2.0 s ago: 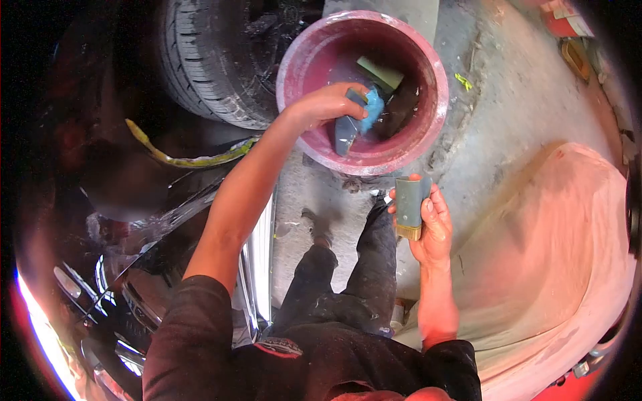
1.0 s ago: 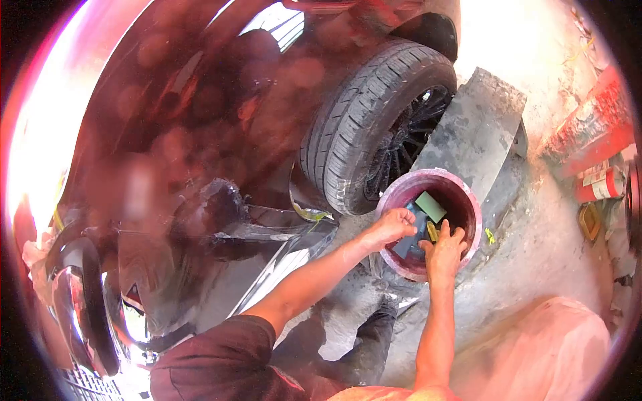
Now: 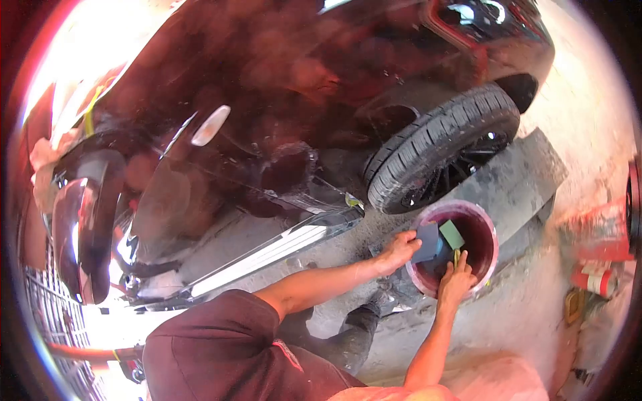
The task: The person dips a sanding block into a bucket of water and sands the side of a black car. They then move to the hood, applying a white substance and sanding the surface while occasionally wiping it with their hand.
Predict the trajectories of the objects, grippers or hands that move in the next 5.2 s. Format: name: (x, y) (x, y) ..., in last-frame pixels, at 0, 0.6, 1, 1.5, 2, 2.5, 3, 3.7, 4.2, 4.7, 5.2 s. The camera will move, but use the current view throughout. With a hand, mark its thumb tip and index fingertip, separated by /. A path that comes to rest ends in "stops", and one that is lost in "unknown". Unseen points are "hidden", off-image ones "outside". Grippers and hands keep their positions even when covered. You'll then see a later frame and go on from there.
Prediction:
tan sanding block: (456, 258) (453, 261) (466, 262) (451, 263) (427, 266) (400, 274) (403, 266) (449, 247) (383, 240) (280, 194) (273, 194)
dark gray sandpaper sheet: (426, 242) (395, 265) (368, 263) (392, 257) (403, 254) (396, 276) (409, 272) (449, 247) (383, 240) (281, 200) (273, 200)
left hand: (420, 243)/(423, 242) (386, 268)/(383, 272) (360, 272)/(363, 270) (380, 268)/(385, 252) (396, 269)/(404, 262) (392, 271)/(407, 275) (399, 272)/(395, 264) (355, 253)/(357, 233) (289, 216)/(288, 183) (278, 268)/(284, 249) (271, 275)/(275, 261)
right hand: (448, 265)/(465, 252) (441, 265)/(471, 252) (452, 262)/(472, 252) (432, 264)/(473, 249) (414, 266)/(441, 252) (393, 277)/(412, 258) (396, 282)/(408, 264) (442, 249)/(447, 248) (374, 238)/(389, 224) (278, 200)/(276, 192) (274, 197)/(268, 191)

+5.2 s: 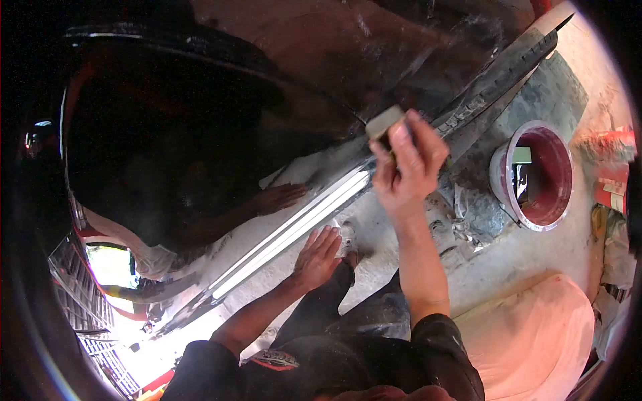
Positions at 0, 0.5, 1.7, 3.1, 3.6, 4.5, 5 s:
tan sanding block: (387, 129) (399, 117) (467, 69) (395, 104) (393, 121) (502, 174) (502, 197)
dark gray sandpaper sheet: (390, 140) (400, 128) (469, 88) (399, 117) (399, 133) (500, 175) (501, 199)
left hand: (339, 260)/(339, 238) (339, 260)/(338, 240) (331, 260)/(331, 245) (334, 260)/(334, 245) (340, 262)/(341, 245) (423, 140)/(447, 70) (394, 187)/(411, 142)
right hand: (377, 135)/(392, 122) (390, 121)/(412, 102) (442, 82)/(479, 61) (383, 121)/(399, 108) (387, 123)/(409, 105) (508, 171)/(512, 154) (511, 199)/(509, 179)

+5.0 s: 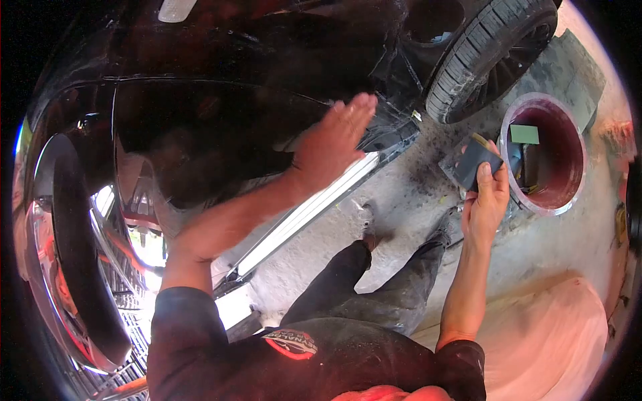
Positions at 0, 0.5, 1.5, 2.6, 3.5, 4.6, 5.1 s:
tan sanding block: (476, 162) (525, 163) hidden hidden hidden hidden hidden
dark gray sandpaper sheet: (475, 164) (523, 167) hidden hidden (100, 109) (54, 112) (86, 88)
left hand: (364, 154)/(373, 112) (524, 163)/(524, 166) (545, 176)/(551, 159) (320, 274)/(315, 263) (295, 275)/(293, 269) (320, 269)/(316, 263) (318, 257)/(316, 251)
right hand: (485, 164)/(486, 145) (536, 165)/(537, 152) (535, 153)/(531, 149) (596, 195)/(595, 196) (124, 126)/(82, 91) unknown

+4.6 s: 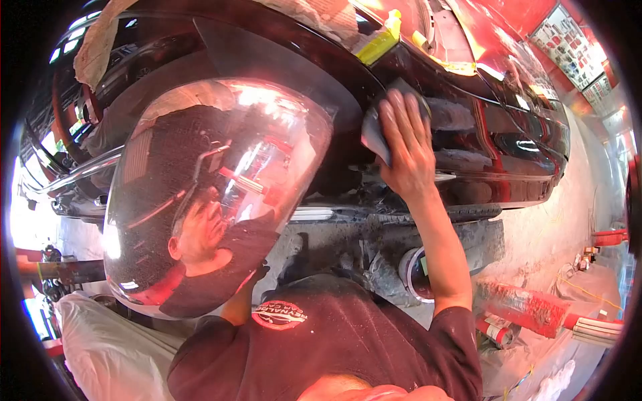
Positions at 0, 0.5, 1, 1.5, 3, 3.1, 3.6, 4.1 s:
dark gray sandpaper sheet: (389, 120) (398, 149) (427, 131) (526, 112) (523, 81) (523, 77) (520, 68) (519, 64)
left hand: (268, 266)/(265, 260) (273, 257)/(269, 252) (269, 260)/(268, 256) (280, 261)/(278, 255) (289, 247)/(286, 242) stops
right hand: (386, 146)/(385, 103) (386, 162)/(391, 130) (413, 146)/(430, 115) (516, 124)/(524, 108) (522, 87)/(521, 75) (525, 81)/(523, 71) (521, 71)/(523, 68) (519, 66)/(521, 64)

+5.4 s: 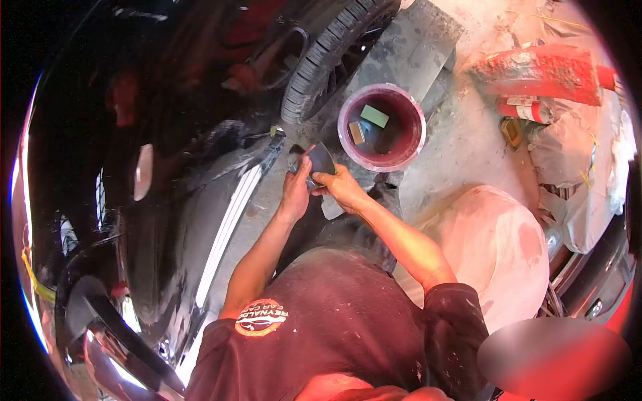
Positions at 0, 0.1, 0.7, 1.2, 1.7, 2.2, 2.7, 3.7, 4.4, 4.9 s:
tan sanding block: (356, 132) (356, 132) (366, 132) (374, 132) (513, 121) (517, 64) outside hidden hidden hidden
dark gray sandpaper sheet: (318, 163) (326, 169) (335, 189) (364, 150) (517, 112) (525, 55) outside hidden hidden hidden
left hand: (307, 161)/(316, 157) (318, 163)/(324, 163) (334, 187)/(330, 179) (362, 150)/(358, 148) (523, 109)/(517, 105) (533, 62)/(516, 51) outside unknown
right hand: (313, 173)/(309, 172) (338, 177)/(334, 174) (353, 138)/(357, 129) (385, 142)/(380, 128) (518, 133)/(517, 112) (535, 65)/(522, 38) outside unknown

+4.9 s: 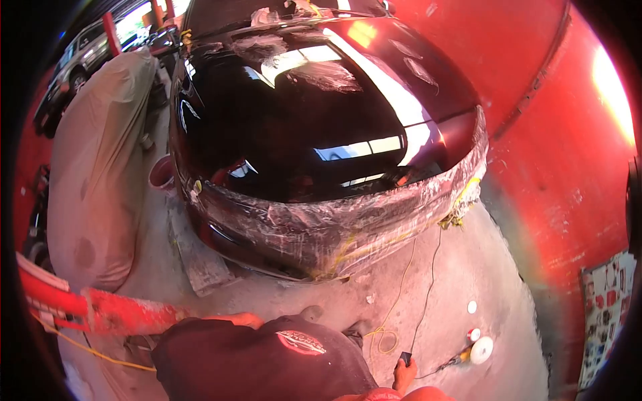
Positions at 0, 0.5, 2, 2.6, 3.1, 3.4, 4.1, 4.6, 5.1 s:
tan sanding block: (405, 359) (457, 278) (410, 90) (382, 65) (372, 60) (373, 63) (366, 54) stops
dark gray sandpaper sheet: (405, 359) (457, 278) (410, 90) (382, 65) (372, 60) (373, 63) (366, 54) stops
left hand: (259, 329)/(259, 326) (322, 309)/(313, 309) (328, 69)/(316, 62) (329, 68)/(316, 64) (324, 76)/(323, 71) (327, 74)/(323, 69) (329, 69)/(316, 64) stops
right hand: (400, 361)/(404, 359) (456, 278)/(452, 274) (416, 95)/(409, 86) (390, 71)/(383, 64) (379, 64)/(370, 57) (382, 69)/(372, 63) (370, 58)/(364, 54) stops

